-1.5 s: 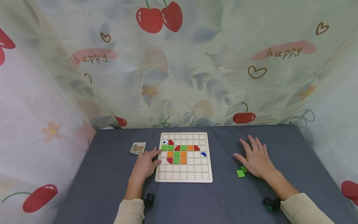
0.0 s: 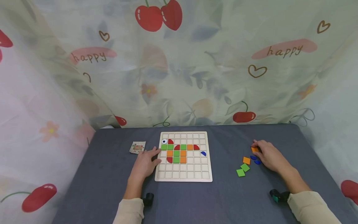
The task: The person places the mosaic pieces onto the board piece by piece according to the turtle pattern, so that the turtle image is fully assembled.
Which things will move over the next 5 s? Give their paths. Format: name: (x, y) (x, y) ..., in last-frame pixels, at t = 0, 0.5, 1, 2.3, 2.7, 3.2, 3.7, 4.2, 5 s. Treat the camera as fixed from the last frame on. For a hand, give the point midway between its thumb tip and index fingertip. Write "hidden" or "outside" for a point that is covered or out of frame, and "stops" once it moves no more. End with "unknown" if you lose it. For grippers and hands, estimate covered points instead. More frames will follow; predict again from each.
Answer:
orange square tile: (255, 149) (246, 146) (225, 146) (190, 153) stops
right hand: (249, 148) (241, 146) (222, 145) (188, 152) (188, 152) (189, 152) (189, 151) (195, 149) (227, 150)

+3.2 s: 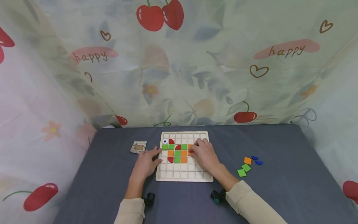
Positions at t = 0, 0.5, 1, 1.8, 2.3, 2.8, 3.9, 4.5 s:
orange square tile: (248, 161) (248, 161) (248, 161) (248, 161) (248, 161) (247, 160) (226, 151) (205, 152)
right hand: (189, 152) (190, 151) (196, 149) (228, 150) (241, 154) (243, 158) (224, 150) (203, 151)

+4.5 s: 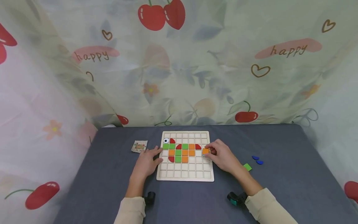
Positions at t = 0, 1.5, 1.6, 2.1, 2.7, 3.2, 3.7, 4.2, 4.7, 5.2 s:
orange square tile: (206, 151) (198, 152) stops
green square tile: (248, 167) (248, 167) (248, 167) (248, 167) (248, 167) (248, 167) (247, 165) (240, 157) (224, 155) (207, 157)
right hand: (204, 151) (199, 149) (199, 149) (214, 150) (237, 152) (242, 160) (243, 165) (237, 158) (221, 155) (204, 156)

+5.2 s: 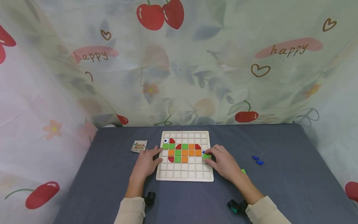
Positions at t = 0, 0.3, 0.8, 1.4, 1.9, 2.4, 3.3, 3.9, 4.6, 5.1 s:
green square tile: (206, 157) (198, 158) (192, 159) stops
green square tile: (243, 171) (243, 171) (243, 171) (243, 171) (243, 171) (243, 171) (243, 171) (241, 171) (230, 163) (216, 160)
right hand: (204, 156) (196, 157) (190, 158) (190, 158) (190, 155) (200, 155) (231, 163) (238, 169) (226, 162) (213, 159)

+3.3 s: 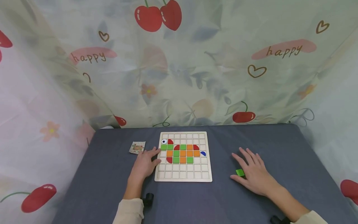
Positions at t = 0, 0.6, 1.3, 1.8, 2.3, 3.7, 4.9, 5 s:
green square tile: (240, 172) (239, 170) (228, 163) (214, 160) (201, 159) (197, 160) stops
right hand: (229, 163) (236, 169) (224, 162) (212, 160) (200, 158) (197, 155) (234, 151) (237, 152)

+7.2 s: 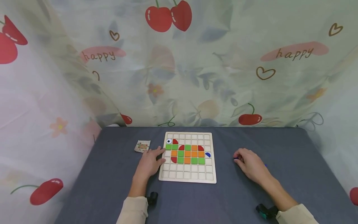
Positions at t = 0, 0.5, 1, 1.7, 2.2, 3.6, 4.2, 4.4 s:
blue semicircle tile: (235, 158) (217, 158) (195, 160) (179, 166) stops
right hand: (232, 157) (213, 157) (194, 160) (179, 164) (180, 165) (192, 162) (215, 158) (222, 159)

